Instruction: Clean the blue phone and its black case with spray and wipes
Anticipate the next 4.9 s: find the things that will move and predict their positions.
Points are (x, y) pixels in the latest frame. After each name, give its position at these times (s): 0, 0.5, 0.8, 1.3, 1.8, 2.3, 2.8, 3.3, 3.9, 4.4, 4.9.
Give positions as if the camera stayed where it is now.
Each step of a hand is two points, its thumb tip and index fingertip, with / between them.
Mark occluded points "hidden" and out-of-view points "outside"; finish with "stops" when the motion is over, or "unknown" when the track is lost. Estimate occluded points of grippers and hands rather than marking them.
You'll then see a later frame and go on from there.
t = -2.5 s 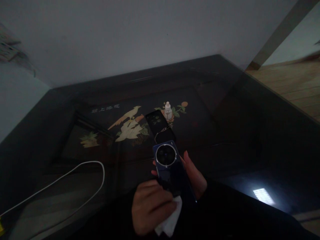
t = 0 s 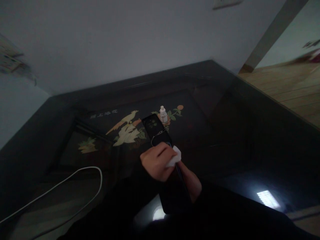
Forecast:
white wipe: (175, 157) (175, 155) (182, 169) (169, 147) (168, 152) (148, 137) (149, 143) (151, 143) (149, 144) (145, 149) (144, 156)
left hand: (174, 156)/(176, 154) (171, 158)/(174, 155) (176, 162)/(178, 161) (168, 147)/(172, 146) (168, 148)/(171, 149) (154, 138)/(157, 136) (153, 144)/(156, 143) (153, 145)/(156, 145) (151, 146)/(152, 144) (151, 148)/(149, 149) (149, 155)/(147, 158)

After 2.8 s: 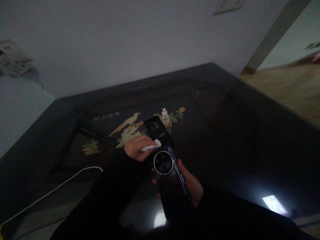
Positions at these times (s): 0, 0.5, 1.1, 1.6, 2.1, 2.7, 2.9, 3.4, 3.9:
white wipe: (152, 146) (153, 146) (151, 147) (148, 152) (147, 159) (153, 185) (155, 184) (163, 196) (158, 178)
left hand: (156, 147)/(159, 146) (156, 148)/(159, 147) (154, 149)/(155, 147) (153, 151)/(151, 152) (152, 157)/(150, 161) (156, 182)/(158, 182) (157, 182)/(162, 178) (165, 189)/(167, 190) (163, 187)/(167, 180)

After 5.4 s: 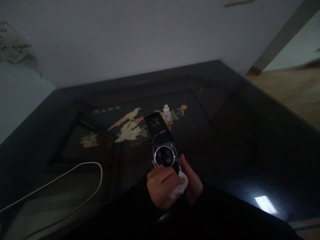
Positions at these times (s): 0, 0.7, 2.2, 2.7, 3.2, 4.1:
blue phone: (170, 173) (169, 176) hidden hidden (168, 182) (169, 180)
white wipe: (179, 186) (190, 212) (179, 169) (171, 147) (164, 150) (154, 146)
left hand: (186, 192)/(186, 185) (190, 201)/(191, 205) (180, 167)/(178, 167) (171, 147)/(172, 146) (165, 147)/(168, 149) (152, 147)/(158, 146)

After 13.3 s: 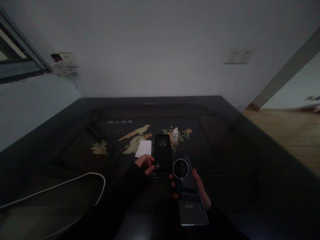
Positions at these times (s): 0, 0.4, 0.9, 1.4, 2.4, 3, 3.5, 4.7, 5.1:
blue phone: (189, 190) (188, 192) (189, 191) (178, 187) (179, 173) (172, 170) (169, 170) (163, 170) (163, 171)
black phone case: (163, 153) (163, 152) (163, 152) (163, 150) (162, 172) (159, 167) (166, 171) stops
thin metal charm bracelet: (156, 167) (158, 167) (155, 180) (153, 182) hidden hidden hidden hidden hidden
left hand: (154, 166)/(153, 161) (152, 169)/(153, 167) (154, 179)/(155, 180) (156, 152)/(155, 145) (161, 170)/(158, 154) (167, 170)/(159, 151) (166, 168)/(158, 151) (163, 164)/(157, 148) (163, 164)/(156, 148)
right hand: (192, 167)/(177, 173) (191, 168)/(175, 175) (193, 174)/(183, 164) (181, 177)/(177, 166) (182, 164)/(185, 149) (174, 160)/(178, 145) (168, 162)/(176, 146) (170, 171)/(171, 178) (169, 171)/(173, 179)

